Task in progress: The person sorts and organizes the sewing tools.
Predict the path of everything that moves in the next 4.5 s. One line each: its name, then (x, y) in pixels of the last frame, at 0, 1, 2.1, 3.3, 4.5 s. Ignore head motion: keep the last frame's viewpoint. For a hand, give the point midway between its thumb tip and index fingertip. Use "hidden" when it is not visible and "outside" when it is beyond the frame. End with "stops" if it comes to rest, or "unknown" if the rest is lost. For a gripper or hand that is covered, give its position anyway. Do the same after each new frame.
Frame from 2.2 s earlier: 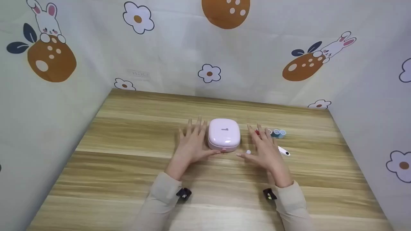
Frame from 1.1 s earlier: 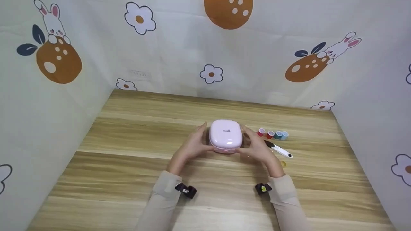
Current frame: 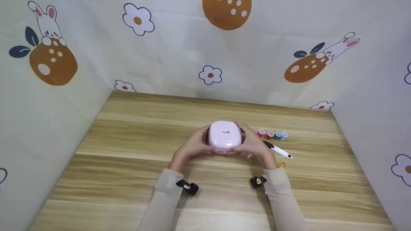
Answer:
right hand: (230, 138) (230, 136) (231, 137) (233, 126) (230, 112)

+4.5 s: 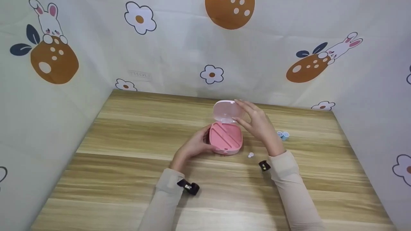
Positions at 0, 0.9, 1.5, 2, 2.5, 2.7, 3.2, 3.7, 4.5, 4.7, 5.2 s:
right hand: (232, 111) (232, 107) (231, 106) (234, 113) (233, 122) (232, 125) (228, 131) (225, 138) (224, 139) (224, 138) (228, 135)

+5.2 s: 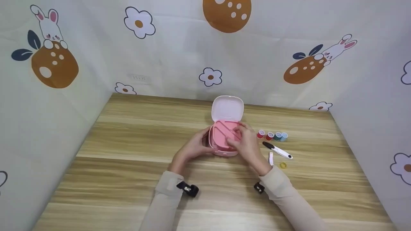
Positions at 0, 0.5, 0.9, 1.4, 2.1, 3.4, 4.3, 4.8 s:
pink insert tray: (228, 135) (233, 133) (240, 130) (250, 127) (264, 124) (293, 122) (305, 129) (305, 136)
right hand: (228, 137) (233, 135) (240, 132) (251, 129) (264, 127) (294, 124) (307, 132) (306, 138)

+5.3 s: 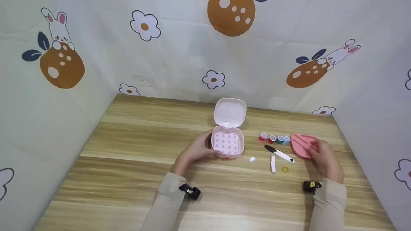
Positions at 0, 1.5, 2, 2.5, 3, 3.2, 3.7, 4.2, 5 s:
right hand: (307, 148) (312, 148) (305, 144) (294, 141) (289, 142) (288, 142) (286, 141) (286, 142) (292, 137)

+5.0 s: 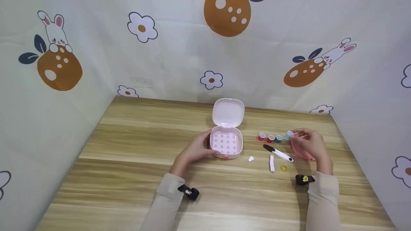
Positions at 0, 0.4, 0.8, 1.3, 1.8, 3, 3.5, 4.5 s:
light blue thread spool: (289, 135) (282, 132) (272, 129) (264, 128) (256, 127) (240, 128) (236, 131) (234, 134)
right hand: (290, 137) (282, 132) (272, 129) (264, 129) (256, 128) (240, 128) (237, 131) (234, 135)

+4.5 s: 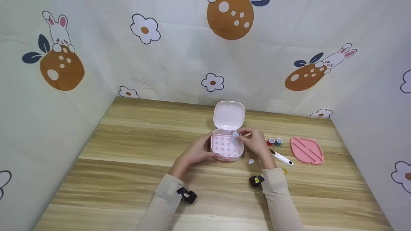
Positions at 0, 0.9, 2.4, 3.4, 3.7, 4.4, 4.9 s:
right hand: (234, 137) (233, 138) (247, 135) (272, 133) (278, 133) (280, 140) (279, 142)

